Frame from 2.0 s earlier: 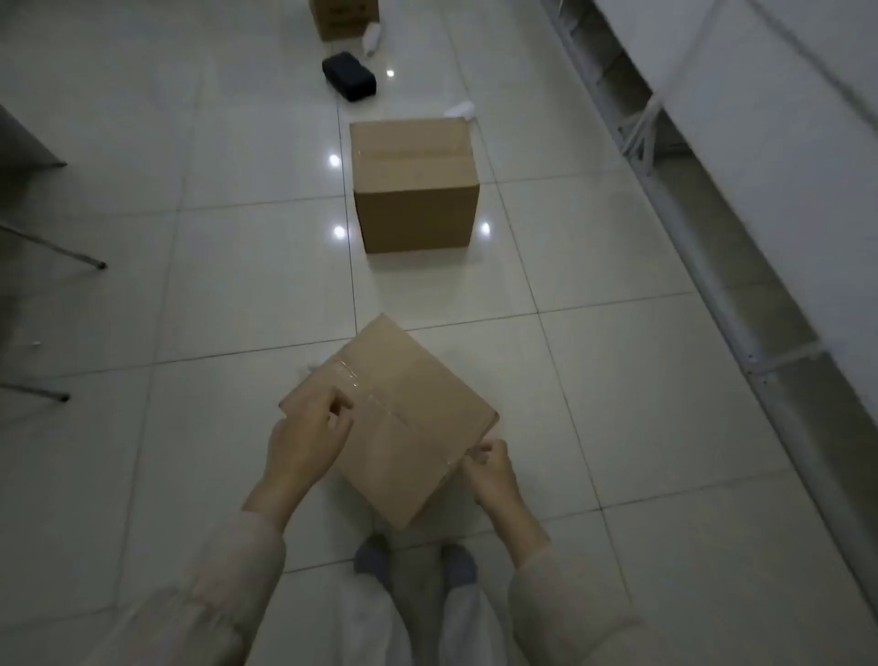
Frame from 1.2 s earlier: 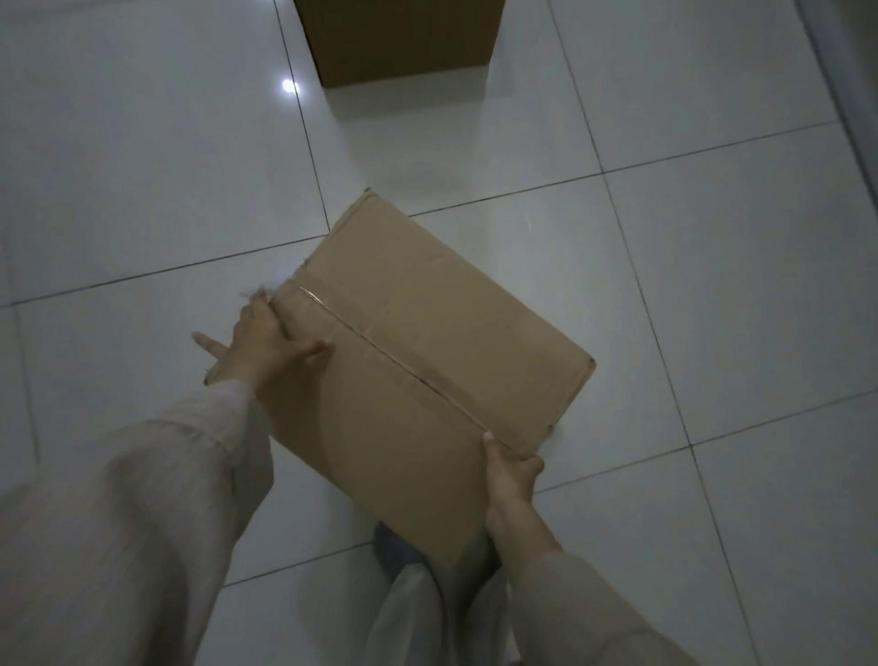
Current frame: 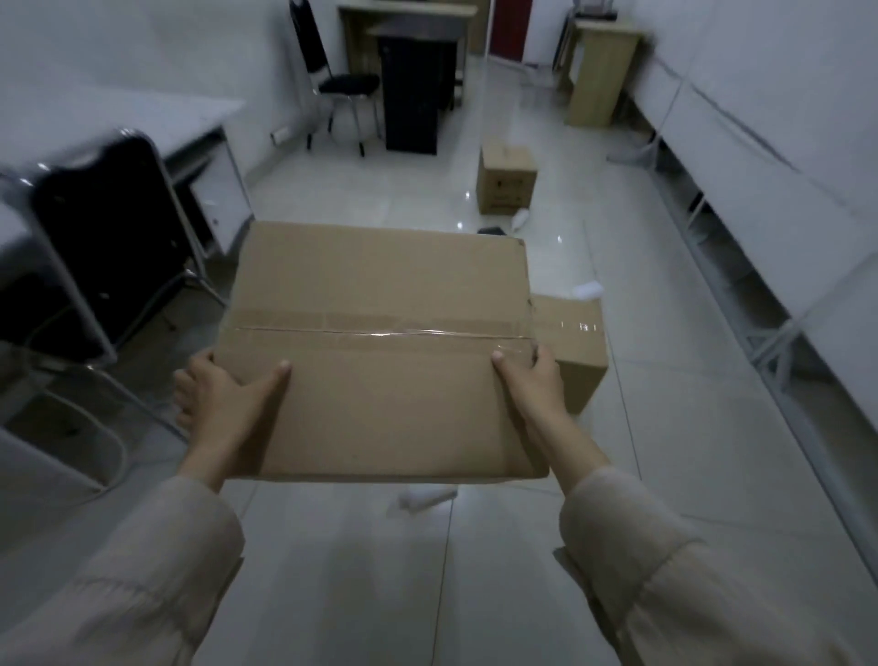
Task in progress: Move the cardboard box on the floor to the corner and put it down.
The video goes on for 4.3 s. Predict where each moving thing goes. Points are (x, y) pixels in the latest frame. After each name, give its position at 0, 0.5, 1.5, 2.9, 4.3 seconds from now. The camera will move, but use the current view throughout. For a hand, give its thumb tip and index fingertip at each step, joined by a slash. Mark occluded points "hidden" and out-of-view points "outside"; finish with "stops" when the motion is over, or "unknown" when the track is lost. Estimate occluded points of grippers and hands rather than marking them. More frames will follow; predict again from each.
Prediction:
taped cardboard box: (384, 347) (234, 202) (330, 105) (325, 36) (226, 111)
left hand: (285, 360)/(212, 350) (83, 240)/outside (265, 99)/(212, 97) (291, 33)/(272, 37) (217, 126)/(203, 130)
right hand: (497, 351)/(513, 344) (418, 156)/(444, 147) (406, 88)/(415, 88) (359, 19)/(364, 21) (249, 105)/(245, 105)

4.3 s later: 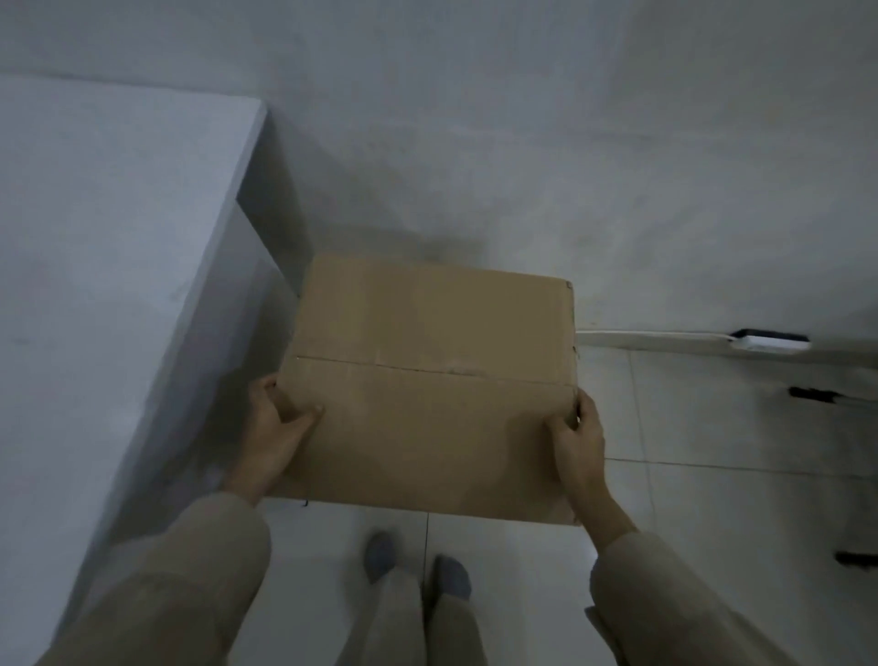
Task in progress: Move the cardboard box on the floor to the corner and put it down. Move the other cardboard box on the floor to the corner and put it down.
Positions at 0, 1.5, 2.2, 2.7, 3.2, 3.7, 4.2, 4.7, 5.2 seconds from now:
left hand: (320, 405)/(283, 377) (443, 358)/(433, 332) outside unknown
right hand: (550, 418)/(569, 387) (520, 362)/(506, 333) outside unknown

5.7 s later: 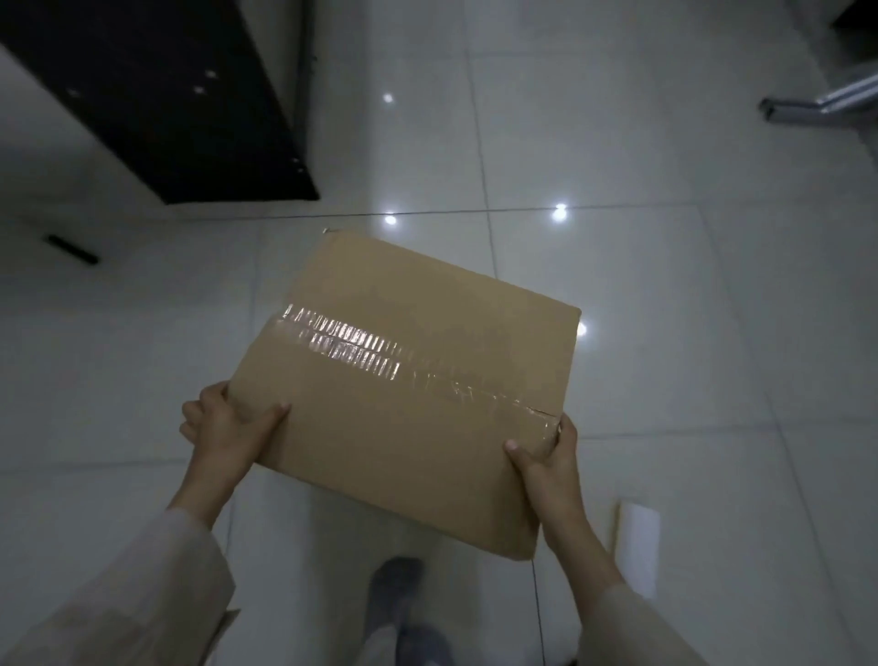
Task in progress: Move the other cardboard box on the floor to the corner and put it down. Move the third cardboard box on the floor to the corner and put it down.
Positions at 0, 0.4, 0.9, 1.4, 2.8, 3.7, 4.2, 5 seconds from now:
taped cardboard box: (409, 389) (173, 507) outside outside outside stops
left hand: (285, 398)/(223, 379) outside outside outside unknown
right hand: (507, 443)/(548, 405) (243, 514)/(265, 427) outside outside unknown

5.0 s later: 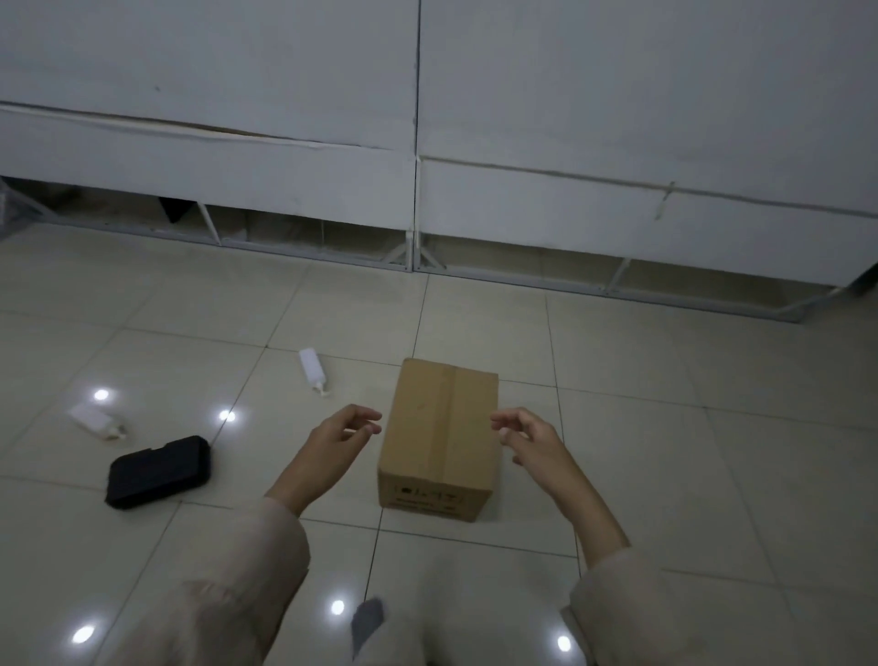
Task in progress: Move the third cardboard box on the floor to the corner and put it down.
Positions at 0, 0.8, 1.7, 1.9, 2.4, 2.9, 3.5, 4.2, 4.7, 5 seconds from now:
taped cardboard box: (440, 437) (440, 437) (440, 437) (438, 427) (433, 436) (401, 471) (186, 617) outside hidden hidden
left hand: (369, 427)/(383, 421) (407, 337)/(416, 329) (454, 417)/(440, 425) (455, 440)/(433, 466) (437, 455)/(423, 495) (401, 519)/(397, 578) outside unknown
right hand: (501, 429)/(486, 421) (476, 311)/(464, 310) (469, 369)/(452, 363) (463, 386)/(447, 370) (457, 393)/(446, 371) (421, 402)/(399, 382) (201, 444)/(152, 435) outside outside unknown

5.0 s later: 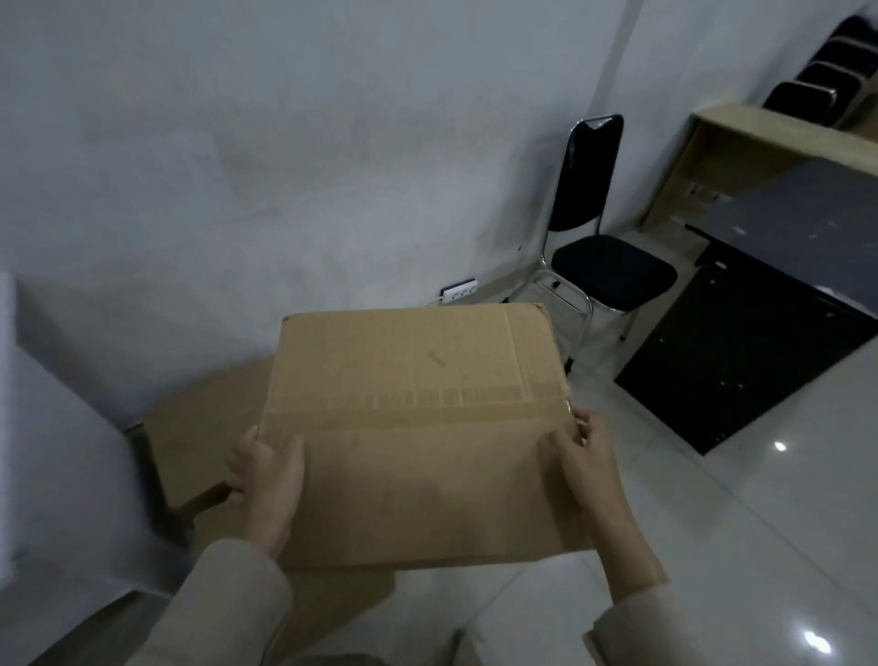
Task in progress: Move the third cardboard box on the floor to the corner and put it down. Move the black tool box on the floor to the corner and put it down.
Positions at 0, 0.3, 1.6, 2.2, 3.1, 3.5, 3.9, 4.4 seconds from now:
taped cardboard box: (418, 430) (417, 366) (374, 390) stops
left hand: (299, 433)/(270, 428) (331, 357)/(311, 371) (345, 370)/(330, 378) (390, 271)/(391, 269) (706, 313)/(726, 314) outside outside outside
right hand: (555, 434)/(564, 409) (520, 326)/(526, 308) (420, 361)/(420, 355) (447, 265)/(440, 264) (763, 358)/(757, 345) outside outside outside

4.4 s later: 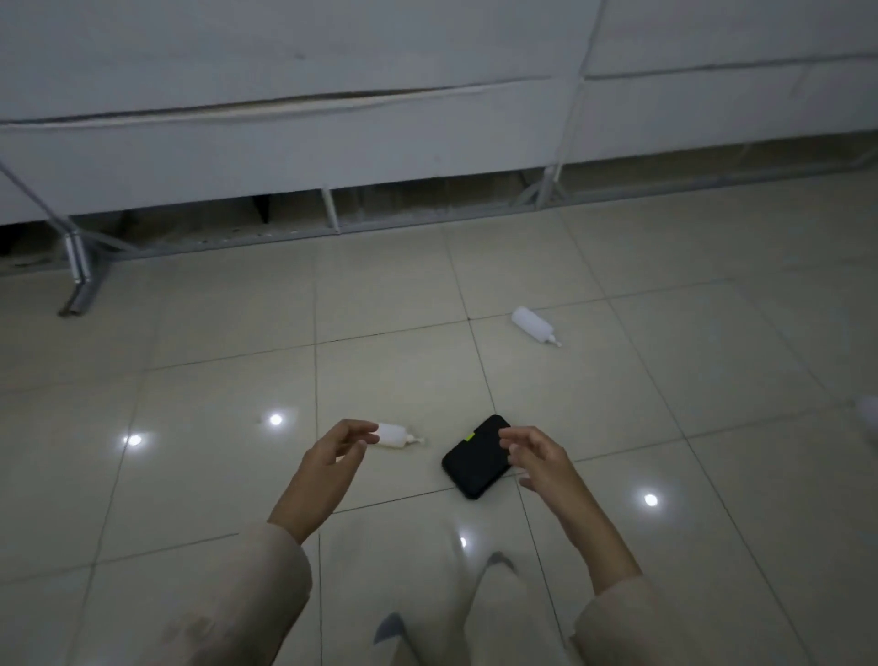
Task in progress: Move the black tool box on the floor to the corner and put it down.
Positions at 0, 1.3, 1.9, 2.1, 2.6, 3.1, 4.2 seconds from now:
black tool box with green latch: (479, 456) (480, 457) (493, 459) (512, 446) (614, 450) outside outside
left hand: (363, 441)/(381, 431) (465, 456)/(443, 465) (480, 441)/(463, 436) (501, 423)/(487, 413) (606, 418)/(609, 383) outside outside
right hand: (510, 448)/(495, 436) (496, 441)/(512, 432) (513, 452)/(528, 465) (535, 449)/(543, 463) (649, 494)/(646, 508) outside outside

